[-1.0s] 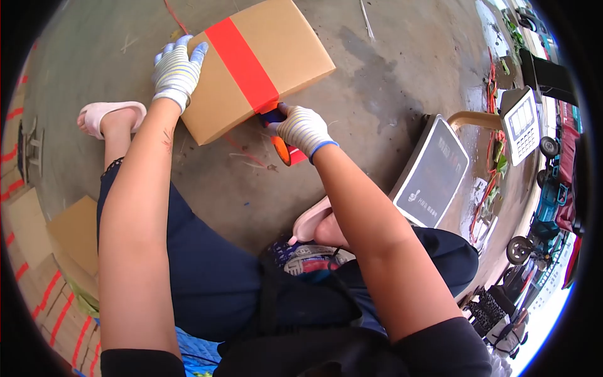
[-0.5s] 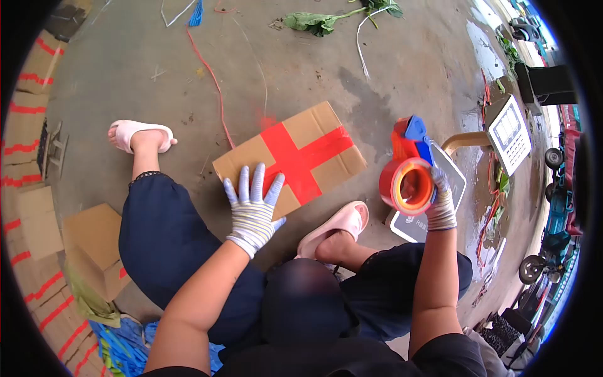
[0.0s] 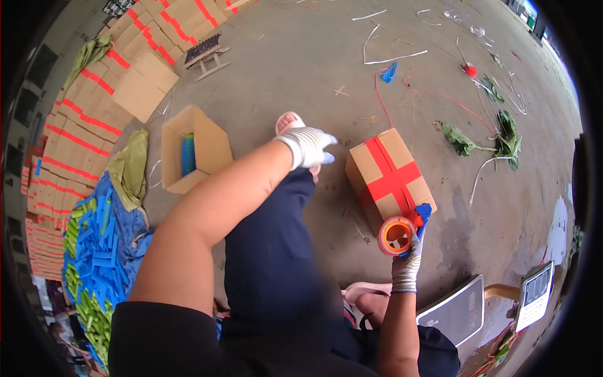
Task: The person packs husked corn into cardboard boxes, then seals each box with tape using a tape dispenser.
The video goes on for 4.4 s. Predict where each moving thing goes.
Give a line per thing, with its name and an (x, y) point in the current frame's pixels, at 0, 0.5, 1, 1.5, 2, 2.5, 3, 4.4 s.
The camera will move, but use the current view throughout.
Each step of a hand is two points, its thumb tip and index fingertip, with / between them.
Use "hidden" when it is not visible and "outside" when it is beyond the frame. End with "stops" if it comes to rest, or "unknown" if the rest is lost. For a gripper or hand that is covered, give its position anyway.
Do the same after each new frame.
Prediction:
cardboard box of netted produce: (194, 151) (198, 149) (319, 180) (328, 191) (324, 199) (308, 178) (303, 185) (343, 192)
blue and orange tape dispenser with red tape: (403, 231) (385, 131) (397, 198) (349, 181) (349, 190) (309, 188) (320, 188) (386, 229)
left hand: (326, 158)/(326, 140) (223, 143)/(217, 142) (298, 204)/(299, 199) (290, 221)/(301, 205) (287, 165)/(285, 157) (280, 161)/(283, 160) (269, 153)/(269, 158) (362, 197)/(372, 175)
right hand: (415, 235)/(417, 222) (396, 134)/(391, 131) (395, 224)/(410, 181) (355, 202)/(356, 169) (353, 203)/(360, 170) (326, 206)/(314, 172) (330, 208)/(321, 178) (395, 246)/(388, 226)

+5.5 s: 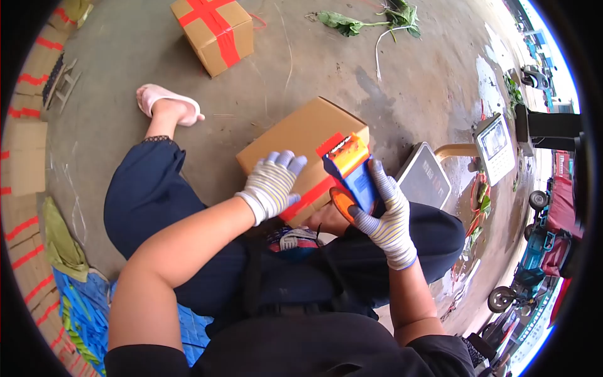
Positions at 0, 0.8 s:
cardboard box of netted produce: (303, 156) (315, 169)
blue and orange tape dispenser with red tape: (350, 174) (357, 200)
left hand: (297, 197)/(296, 156) (290, 129)/(285, 134)
right hand: (356, 207)/(373, 161) (356, 231)/(363, 190)

